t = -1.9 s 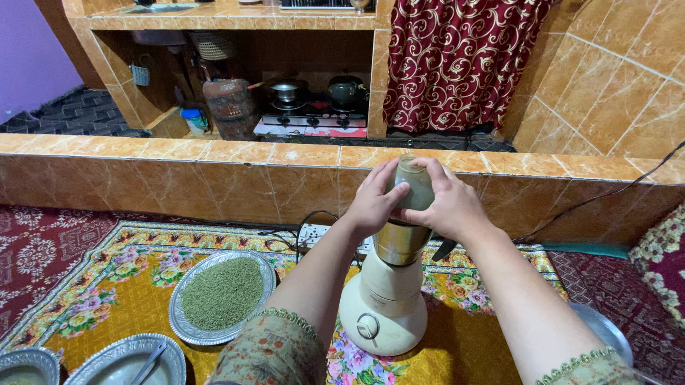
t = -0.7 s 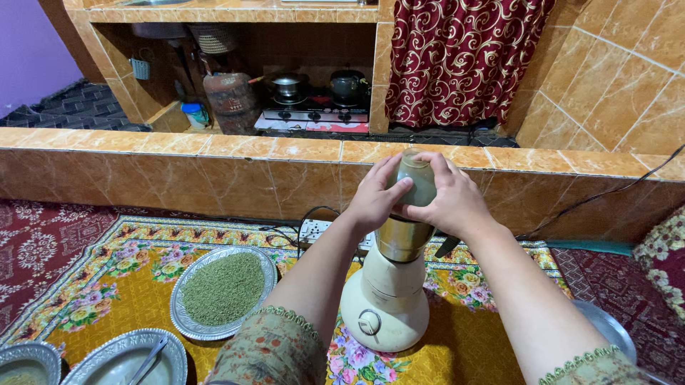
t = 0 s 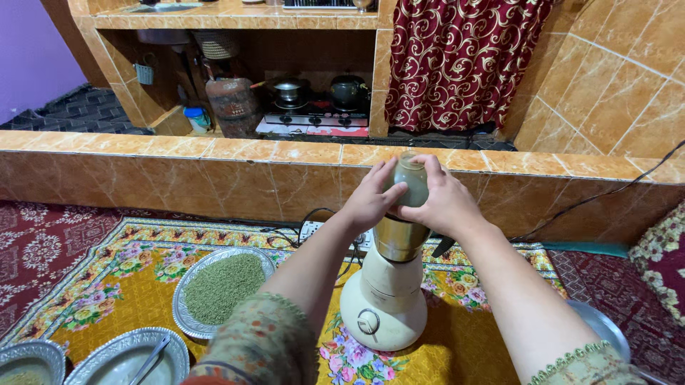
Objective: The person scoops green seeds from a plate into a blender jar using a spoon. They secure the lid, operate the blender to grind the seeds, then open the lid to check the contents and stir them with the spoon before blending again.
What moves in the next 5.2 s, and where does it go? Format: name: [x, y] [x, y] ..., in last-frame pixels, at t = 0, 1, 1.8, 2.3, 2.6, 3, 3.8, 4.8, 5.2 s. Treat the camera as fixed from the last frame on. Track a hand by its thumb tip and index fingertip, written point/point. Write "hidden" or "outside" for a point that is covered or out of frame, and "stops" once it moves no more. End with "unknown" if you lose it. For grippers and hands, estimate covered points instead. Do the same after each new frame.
translucent domed blender lid: [411, 184] [408, 185] [411, 183] [408, 182] [410, 182] [411, 184] [405, 194] [463, 165] [468, 177]
white blender with steel jar: [391, 276] [391, 276] [391, 276] [391, 276] [391, 276] [391, 276] [391, 276] [393, 276] [401, 289]
left hand: [406, 186]/[395, 157] [365, 333]/[360, 333] [369, 330]/[365, 335] [369, 327]/[369, 332] [376, 322]/[366, 327] [367, 291]/[357, 298] [379, 205]/[372, 195] [377, 218]/[369, 197] [379, 252]/[374, 219]
right hand: [399, 210]/[417, 162] [405, 211]/[429, 157] [405, 209]/[431, 162] [400, 208]/[427, 160] [402, 208]/[429, 160] [402, 212]/[431, 157] [403, 177]/[420, 154] [507, 140]/[481, 146] [497, 136]/[467, 148]

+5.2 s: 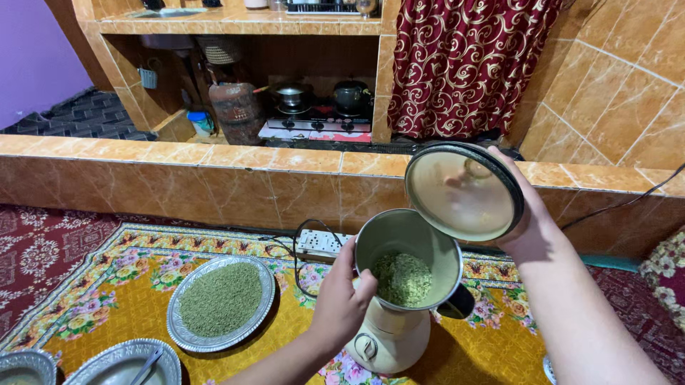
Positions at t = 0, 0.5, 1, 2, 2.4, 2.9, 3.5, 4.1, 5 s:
translucent domed blender lid: [464, 192] [499, 188] [489, 338] hidden hidden hidden [457, 349] stops
small metal spoon: [147, 368] [147, 368] [147, 368] [147, 368] outside [157, 335] [399, 191] [398, 217] [397, 252]
white blender with steel jar: [397, 305] [394, 293] [389, 292] [389, 292] [389, 292] [389, 292] [389, 292] [390, 297] [397, 300]
left hand: [369, 272]/[366, 236] [375, 236]/[368, 209] [352, 224]/[344, 207] [45, 361]/[46, 338] [71, 361]/[72, 343] [126, 321]/[126, 301] [375, 207]/[360, 196] [366, 244]/[354, 204] [362, 248]/[351, 208]
right hand: [495, 150]/[464, 161] [542, 160]/[514, 166] [502, 327]/[502, 300] [183, 366]/[175, 357] [177, 364]/[182, 361] [216, 322]/[220, 321] [436, 189]/[442, 180] [409, 243]/[409, 240] [422, 239]/[426, 237]

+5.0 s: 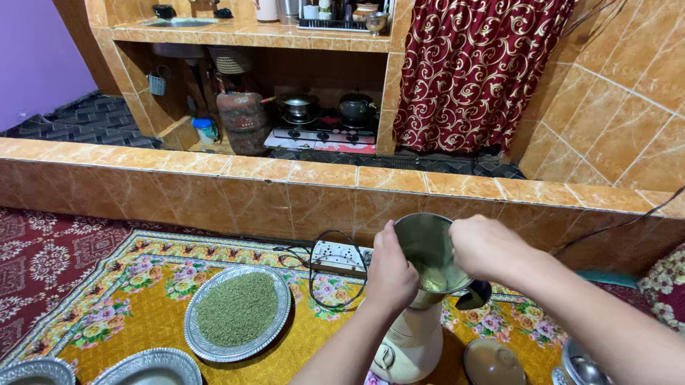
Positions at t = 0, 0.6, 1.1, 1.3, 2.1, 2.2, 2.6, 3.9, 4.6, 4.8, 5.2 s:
small metal spoon: [445, 267] [441, 265] [439, 260] [441, 259] [446, 256] [444, 255] [435, 266] hidden [442, 260] [447, 238] [462, 239]
left hand: [400, 261]/[388, 221] [404, 257]/[389, 217] [410, 255]/[392, 220] [404, 252]/[388, 220] [402, 252]/[387, 219] [403, 252]/[387, 220] [403, 253]/[388, 222] [392, 277]/[379, 237] [394, 271]/[381, 233] [393, 265]/[380, 229] [392, 261]/[378, 226]
right hand: [463, 254]/[465, 252] [469, 259]/[448, 254] [463, 252]/[456, 246] [452, 254]/[441, 246] [472, 251]/[474, 252] [476, 250]/[474, 247] [463, 264]/[456, 262] [461, 277]/[465, 276] [471, 255]/[470, 253] [467, 242]/[469, 238] [511, 257]/[490, 243]

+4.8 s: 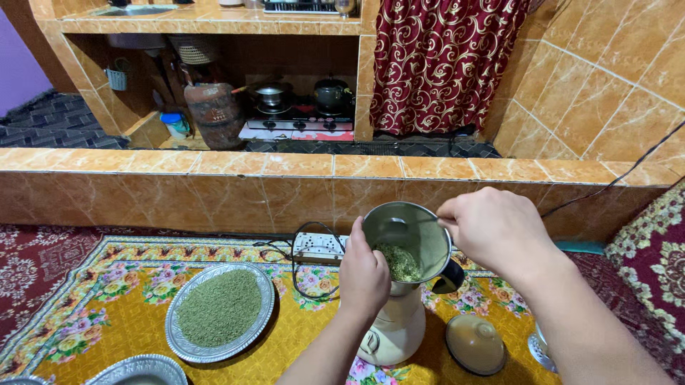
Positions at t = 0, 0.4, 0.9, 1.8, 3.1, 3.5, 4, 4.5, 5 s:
small metal spoon: [417, 222] [434, 222] [449, 230] [300, 224] [162, 377] [160, 374] outside stops
white blender with steel jar: [398, 297] [397, 296] [398, 292] [388, 282] stops
left hand: [372, 252]/[357, 217] [371, 248]/[355, 214] [376, 239]/[360, 207] [159, 305]/[149, 302] outside/[113, 370] [126, 380]/[129, 360] [252, 314]/[255, 288] [381, 320]/[384, 295] [436, 338]/[436, 315]
right hand: [441, 224]/[443, 219] [484, 235]/[464, 222] [472, 231]/[467, 223] [358, 221]/[345, 229] [207, 361]/[211, 343] [204, 363]/[210, 339] [360, 336]/[356, 320] [511, 331]/[508, 309] [485, 335]/[474, 310]

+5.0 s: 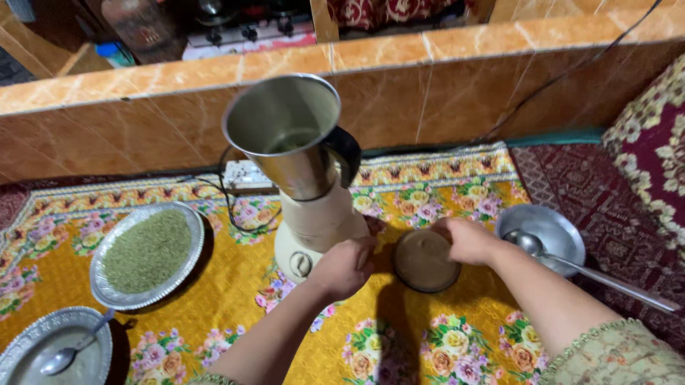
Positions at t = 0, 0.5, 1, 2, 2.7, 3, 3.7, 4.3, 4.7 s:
translucent domed blender lid: [426, 260] [423, 260] [429, 247] [300, 84] [273, 104] [271, 106] [272, 105] [262, 91] [255, 83]
left hand: [369, 266]/[374, 242] [383, 271]/[390, 248] [330, 275]/[339, 245] [257, 166]/[225, 104] [275, 161]/[239, 106] [274, 159]/[239, 105] [264, 160]/[241, 105] [263, 251]/[260, 228] [295, 272]/[292, 261]
right hand: [442, 256]/[433, 231] [422, 268]/[418, 237] [434, 243]/[432, 218] [294, 41]/[318, 35] [256, 75]/[285, 56] [256, 75]/[286, 59] [256, 79]/[284, 52] [263, 65]/[296, 37] [260, 74]/[283, 25]

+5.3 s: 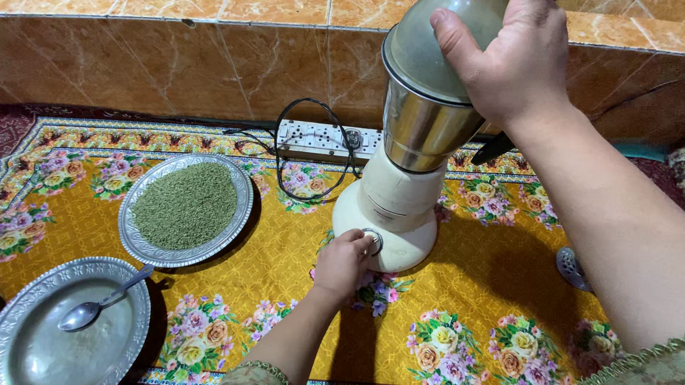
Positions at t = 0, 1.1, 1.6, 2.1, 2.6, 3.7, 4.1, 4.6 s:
translucent domed blender lid: [444, 45] [442, 48] [442, 47] [443, 46] [444, 46] [449, 62] [451, 56] [457, 58]
left hand: [370, 255]/[373, 243] [366, 252]/[373, 250] [357, 253]/[368, 250] [364, 247]/[365, 246] [358, 227]/[365, 221] [462, 61]/[451, 15] [469, 53]/[458, 3] [468, 55]/[462, 5]

